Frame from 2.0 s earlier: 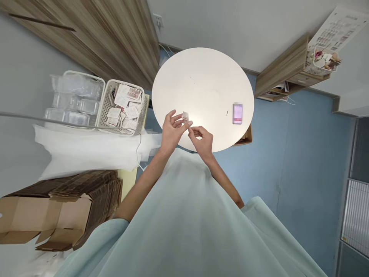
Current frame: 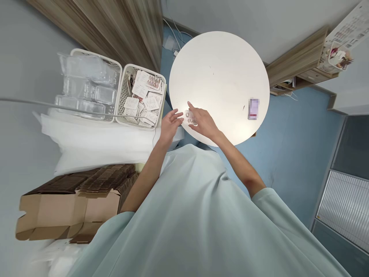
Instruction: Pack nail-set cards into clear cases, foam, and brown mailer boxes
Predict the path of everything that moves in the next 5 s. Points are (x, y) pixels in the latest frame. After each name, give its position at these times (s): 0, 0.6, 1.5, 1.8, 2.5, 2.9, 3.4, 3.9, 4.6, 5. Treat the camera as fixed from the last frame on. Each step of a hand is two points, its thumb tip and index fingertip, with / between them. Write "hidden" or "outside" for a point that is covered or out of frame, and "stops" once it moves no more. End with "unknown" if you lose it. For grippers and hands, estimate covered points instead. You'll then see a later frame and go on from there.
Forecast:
clear hinged plastic case: hidden hidden hidden hidden hidden (71, 104) (155, 107) (220, 118) (233, 126) (228, 129)
left hand: (185, 119)/(179, 108) (174, 120)/(168, 110) (109, 95)/(80, 84) (70, 78)/(42, 77) (64, 82)/(51, 84) (102, 98)/(82, 99) (156, 104)/(147, 94) (227, 121)/(214, 102) (245, 133)/(234, 116) (239, 136)/(228, 120)
right hand: (188, 123)/(186, 100) (190, 125)/(187, 107) (140, 120)/(129, 92) (136, 118)/(124, 90) (134, 120)/(123, 94) (146, 122)/(132, 97) (170, 122)/(163, 93) (217, 128)/(225, 99) (235, 136)/(227, 120) (231, 138)/(222, 123)

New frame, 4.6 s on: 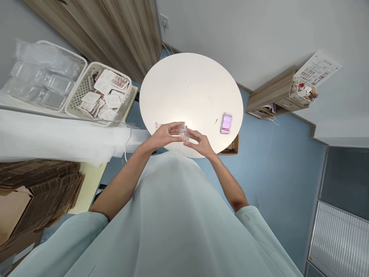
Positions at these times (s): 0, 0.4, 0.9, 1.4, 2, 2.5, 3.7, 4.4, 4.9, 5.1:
nail-set card: (158, 125) (158, 125) (158, 125) (158, 125) (159, 125) (160, 126) (191, 122) (170, 136) (164, 137) (162, 139)
clear hinged plastic case: (183, 133) (179, 136) (169, 140) (170, 135) (157, 132) (131, 132) (169, 127) (173, 129) (167, 128) (166, 130)
left hand: (189, 140)/(188, 124) (183, 143)/(183, 128) (169, 146)/(174, 130) (160, 146)/(167, 129) (148, 137)/(150, 117) (123, 137)/(120, 123) (162, 130)/(163, 113) (166, 132)/(166, 114) (157, 131)/(161, 114) (155, 133)/(160, 116)
right hand: (183, 143)/(183, 127) (178, 146)/(178, 131) (170, 147)/(170, 133) (177, 128)/(176, 131) (160, 122)/(164, 126) (163, 128)/(165, 123) (193, 122)/(199, 120) (173, 135)/(177, 132) (180, 120)/(183, 118) (179, 113)/(180, 117)

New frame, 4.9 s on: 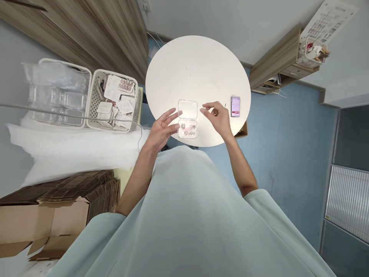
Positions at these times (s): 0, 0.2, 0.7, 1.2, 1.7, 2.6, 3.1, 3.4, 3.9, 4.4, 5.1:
nail-set card: (188, 129) (187, 131) (184, 125) (185, 123) (186, 122) (173, 128) stops
clear hinged plastic case: (188, 120) (187, 122) (184, 123) (185, 123) (186, 122) (173, 128) stops
left hand: (181, 125)/(177, 108) (180, 127)/(177, 110) (175, 120)/(171, 106) (177, 119)/(174, 105) (177, 125)/(172, 113) (170, 132)/(165, 126) (172, 131)/(168, 125) (165, 133)/(163, 126) (130, 151)/(122, 147) (126, 154)/(118, 154) (126, 146)/(127, 147)
right hand: (200, 110)/(201, 107) (197, 102)/(196, 107) (193, 117)/(192, 115) (192, 134)/(197, 126) (187, 129)/(192, 129) (176, 131)/(178, 133) (178, 131)/(179, 133) (178, 131)/(180, 131) (148, 138)/(149, 137) (121, 154)/(123, 152) (112, 142)/(125, 141)

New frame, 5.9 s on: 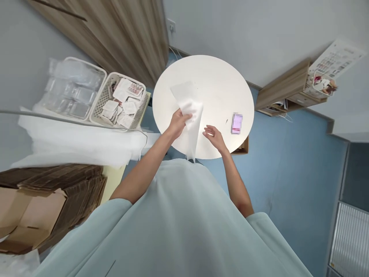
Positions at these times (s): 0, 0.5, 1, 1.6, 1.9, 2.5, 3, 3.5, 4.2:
nail-set card: (172, 133) (172, 133) (172, 133) (172, 133) (172, 133) (172, 133) (172, 133) (174, 135) (190, 140)
clear hinged plastic case: (172, 133) (172, 133) (172, 133) (172, 133) (172, 133) (172, 133) (172, 133) (174, 135) (190, 140)
white foam sheet: (191, 116) (210, 120) (203, 116) (196, 113) (196, 115) (195, 115) (195, 117) (195, 118) (199, 118)
left hand: (193, 115)/(192, 106) (212, 123)/(212, 118) (209, 118)/(206, 114) (184, 107)/(180, 103) (187, 114)/(182, 112) (185, 118)/(183, 115) (182, 120)/(180, 116) (171, 142)/(175, 132) (188, 146)/(192, 137)
right hand: (202, 132)/(204, 126) (218, 115)/(216, 112) (209, 114)/(206, 117) (212, 109)/(213, 112) (209, 107)/(211, 110) (204, 123)/(207, 122) (205, 123)/(207, 123) (206, 136)/(209, 133) (207, 147)/(206, 148)

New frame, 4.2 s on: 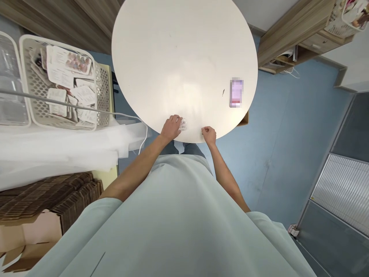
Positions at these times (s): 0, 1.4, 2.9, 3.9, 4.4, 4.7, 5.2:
white foam sheet: (187, 92) (174, 84) (174, 87) (169, 83) (169, 84) (174, 89) (172, 92)
left hand: (180, 131)/(184, 119) (173, 125)/(174, 125) (177, 134)/(182, 123) (172, 119)/(168, 112) (175, 120)/(179, 110) (179, 129)/(178, 118) (172, 120)/(170, 122)
right hand: (203, 128)/(202, 129) (184, 125)/(186, 125) (187, 124)/(185, 125) (182, 115)/(185, 113) (181, 119)/(176, 112) (181, 129)/(178, 121) (183, 118)/(182, 116)

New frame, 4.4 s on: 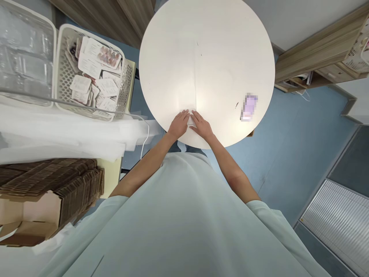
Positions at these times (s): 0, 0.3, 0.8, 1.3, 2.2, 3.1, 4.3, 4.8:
white foam sheet: (187, 88) (191, 94) (188, 96) (190, 94) (186, 113) (188, 106) (188, 112) (188, 114)
left hand: (186, 123)/(191, 113) (188, 133)/(189, 122) (183, 123)/(180, 124) (185, 118)/(186, 106) (183, 140)/(183, 128) (181, 122)/(182, 111) (185, 122)/(181, 123) (185, 123)/(189, 116)
right hand: (192, 124)/(188, 116) (190, 133)/(188, 125) (194, 123)/(193, 120) (192, 116)/(190, 108) (188, 140)/(187, 129) (192, 116)/(191, 110) (192, 118)/(193, 115) (189, 125)/(187, 117)

